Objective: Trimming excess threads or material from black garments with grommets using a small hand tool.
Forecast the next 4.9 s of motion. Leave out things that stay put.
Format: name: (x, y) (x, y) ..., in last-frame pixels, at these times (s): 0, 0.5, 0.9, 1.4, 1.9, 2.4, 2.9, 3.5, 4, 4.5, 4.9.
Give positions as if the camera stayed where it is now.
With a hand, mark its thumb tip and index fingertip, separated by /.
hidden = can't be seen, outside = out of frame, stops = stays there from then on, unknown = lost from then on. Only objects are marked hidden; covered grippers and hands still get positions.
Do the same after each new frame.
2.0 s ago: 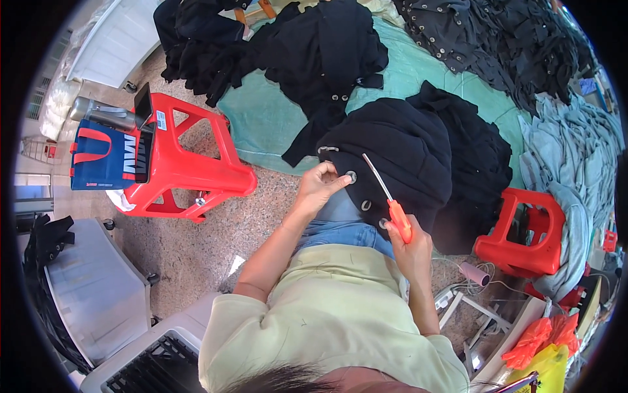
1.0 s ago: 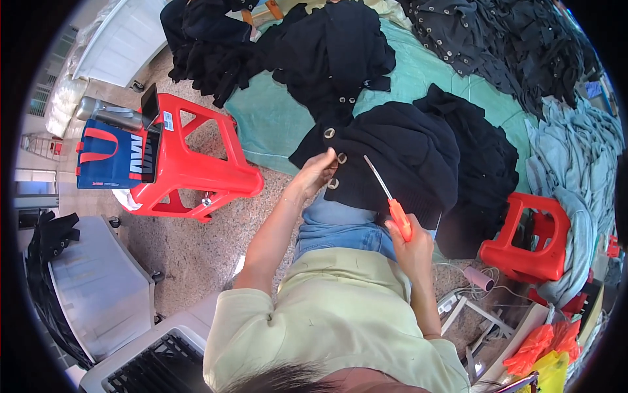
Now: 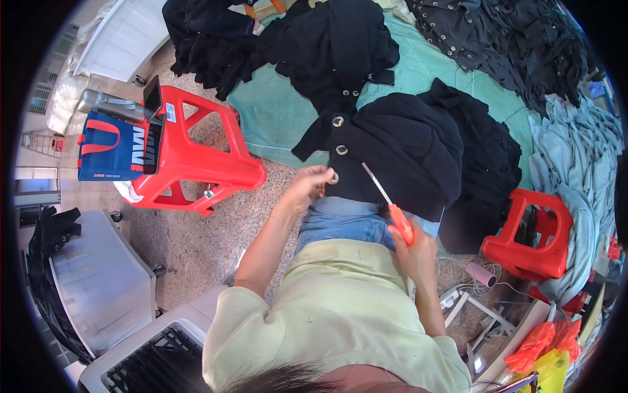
orange-handled tool with long metal tip: (394, 209) (423, 202) (492, 195) (488, 183) (496, 176) (451, 142) (455, 144) (594, 152) (578, 150) (608, 169) (611, 171)
black cardigan with metal buttons: (397, 157) (399, 156) (401, 172) (402, 141) (369, 86) (337, 42) stops
black cardigan with metal buttons: (489, 157) (489, 157) (489, 157) (489, 157) (489, 157) (489, 157) (489, 157) (531, 180) (531, 179) (509, 158) (512, 122)
left hand: (334, 172)/(336, 177) (361, 234)/(360, 232) (321, 137)/(328, 151) (388, 1)/(386, 7) unknown
right hand: (390, 228)/(402, 223) (415, 222)/(423, 218) (476, 205)/(476, 201) (476, 189)/(477, 188) (483, 176)/(492, 175) (449, 155)/(460, 150) (447, 162)/(448, 157) (572, 164)/(587, 139) (561, 166)/(568, 130) (588, 182)/(598, 162) (589, 181)/(601, 162)

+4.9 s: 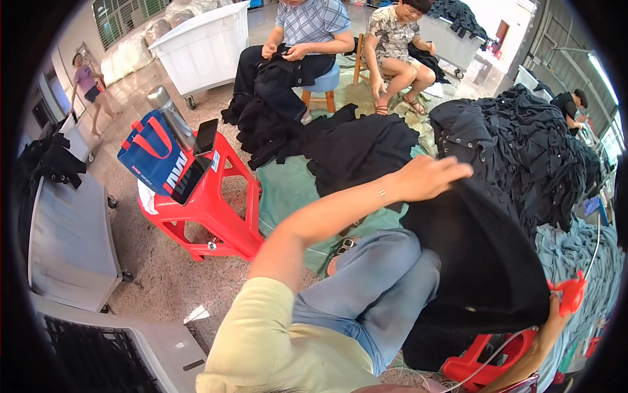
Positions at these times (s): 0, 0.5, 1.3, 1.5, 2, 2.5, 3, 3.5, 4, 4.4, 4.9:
orange-handled tool with long metal tip: (576, 283) (514, 309) (550, 314) (483, 344) (411, 324) (372, 307) (357, 290) (351, 294) (354, 294) (353, 300) (354, 326)
black cardigan with metal buttons: (481, 260) (417, 276) (423, 273) (392, 297) (381, 298) (378, 297) (375, 287) (376, 286) (376, 287) (372, 287) (369, 281)
left hand: (445, 188)/(466, 174) (365, 285)/(380, 292) (345, 250)/(359, 241) (317, 326)/(323, 321) (334, 252)/(338, 265) (329, 232)/(333, 233) (320, 227)/(324, 227) (321, 228)/(323, 232) (323, 245)/(324, 249) (314, 234)/(314, 240) (308, 250)/(309, 253)
right hand: (551, 298)/(567, 278) (498, 317)/(503, 307) (531, 319)/(537, 310) (468, 354)/(471, 350) (399, 337)/(411, 330) (362, 319)/(375, 316) (351, 303)/(363, 307) (347, 307)/(360, 313) (350, 307)/(361, 310) (349, 312)/(360, 315) (356, 341)/(369, 342)

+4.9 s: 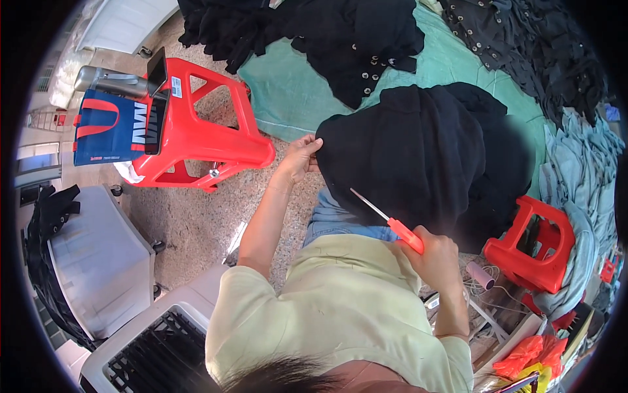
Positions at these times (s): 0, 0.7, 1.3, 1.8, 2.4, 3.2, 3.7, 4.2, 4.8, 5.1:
orange-handled tool with long metal tip: (394, 224) (408, 231) (541, 216) (498, 199) (506, 196) (455, 193) (391, 185) (408, 188) (406, 192) (391, 200)
black cardigan with metal buttons: (397, 157) (401, 160) (342, 94) (435, 151) (440, 154) (417, 145) (418, 143) (421, 147) stops
left hand: (319, 137)/(322, 141) (336, 201)/(339, 179) (137, 30)/(142, 18) (367, 150)/(370, 153) (387, 108)/(389, 119) (300, 93)/(309, 95) (287, 88)/(302, 97) (353, 148)/(346, 129) (335, 129)/(336, 132) (322, 123)/(328, 127)
right hand: (399, 243)/(414, 241) (414, 248)/(428, 242) (521, 220)/(519, 217) (485, 210)/(494, 207) (493, 204)/(503, 195) (439, 213)/(451, 196) (388, 210)/(401, 202) (401, 208)/(412, 201) (400, 213)/(411, 206) (391, 222)/(402, 216)

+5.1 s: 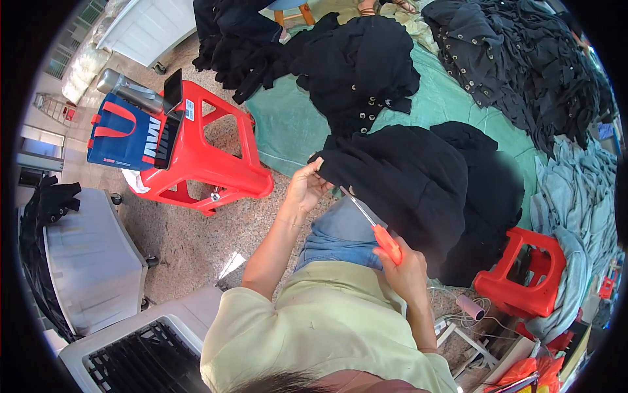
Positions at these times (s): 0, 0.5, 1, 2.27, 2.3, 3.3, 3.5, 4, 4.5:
orange-handled tool with long metal tip: (379, 231) (374, 231) (395, 224) (402, 224) (404, 225) (398, 234) (397, 234) stops
left hand: (319, 158)/(324, 162) (316, 158)/(325, 160) (349, 186)/(344, 171) (352, 179)/(356, 173) (356, 187)/(357, 176) (345, 176)/(349, 184) (357, 171)/(353, 184) (342, 168)/(347, 171) (339, 166)/(345, 169)
right hand: (378, 251)/(389, 246) (374, 250)/(385, 244) (389, 242)/(400, 236) (393, 242)/(402, 238) (395, 243)/(404, 239) (391, 252)/(401, 247) stops

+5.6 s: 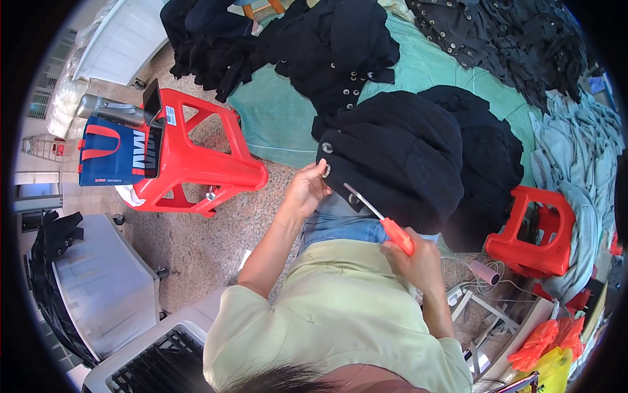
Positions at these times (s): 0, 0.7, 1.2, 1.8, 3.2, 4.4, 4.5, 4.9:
orange-handled tool with long metal tip: (387, 224) (409, 212) (391, 225) (493, 195) (454, 145) (480, 218) (481, 221) (512, 218)
black cardigan with metal buttons: (395, 157) (397, 156) (398, 158) (394, 169) (327, 5) (337, 41) stops
black cardigan with metal buttons: (490, 159) (490, 159) (490, 159) (490, 159) (490, 159) (489, 175) (477, 179) (511, 170)
left hand: (322, 160)/(329, 165) (358, 196)/(356, 185) (328, 172)/(339, 164) (306, 127)/(308, 132) outside (445, 202)/(456, 190) (428, 208)/(432, 200) (450, 69)/(443, 75)
right hand: (387, 243)/(399, 237) (400, 231)/(410, 226) (393, 247)/(404, 238) (476, 203)/(475, 201) (449, 155)/(455, 152) (464, 224)/(473, 213) (465, 228)/(474, 215) (496, 228)/(506, 218)

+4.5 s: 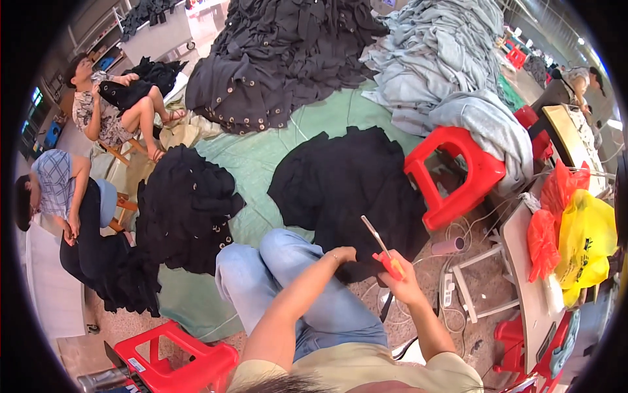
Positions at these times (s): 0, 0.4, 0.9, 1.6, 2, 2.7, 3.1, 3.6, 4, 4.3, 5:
orange-handled tool with long metal tip: (388, 256) (405, 233) (402, 288) (384, 273) (371, 268) (341, 287) (290, 312) (275, 314) (276, 309) (278, 302) (232, 282)
black cardigan with metal buttons: (365, 211) (340, 214) (297, 267) (311, 265) (301, 262) (307, 264) (286, 266) (289, 268) (290, 267) (292, 266) (294, 280)
left hand: (356, 265)/(355, 254) (252, 182)/(253, 191) (275, 345)/(280, 345) (252, 280)/(248, 255) (198, 224)/(169, 212) (219, 254)/(218, 249) (209, 305)/(206, 293) (207, 299)/(207, 287) (202, 288)/(205, 280) (205, 285)/(211, 277) (221, 286)/(215, 283)
right hand: (380, 274)/(377, 260) (400, 255)/(400, 240) (411, 301)/(404, 291) (380, 296)/(382, 269) (367, 292)/(370, 261) (340, 313)/(344, 284) (300, 329)/(296, 311) (284, 331)/(294, 317) (287, 323)/(296, 311) (287, 318)/(296, 304) (244, 289)/(240, 274)

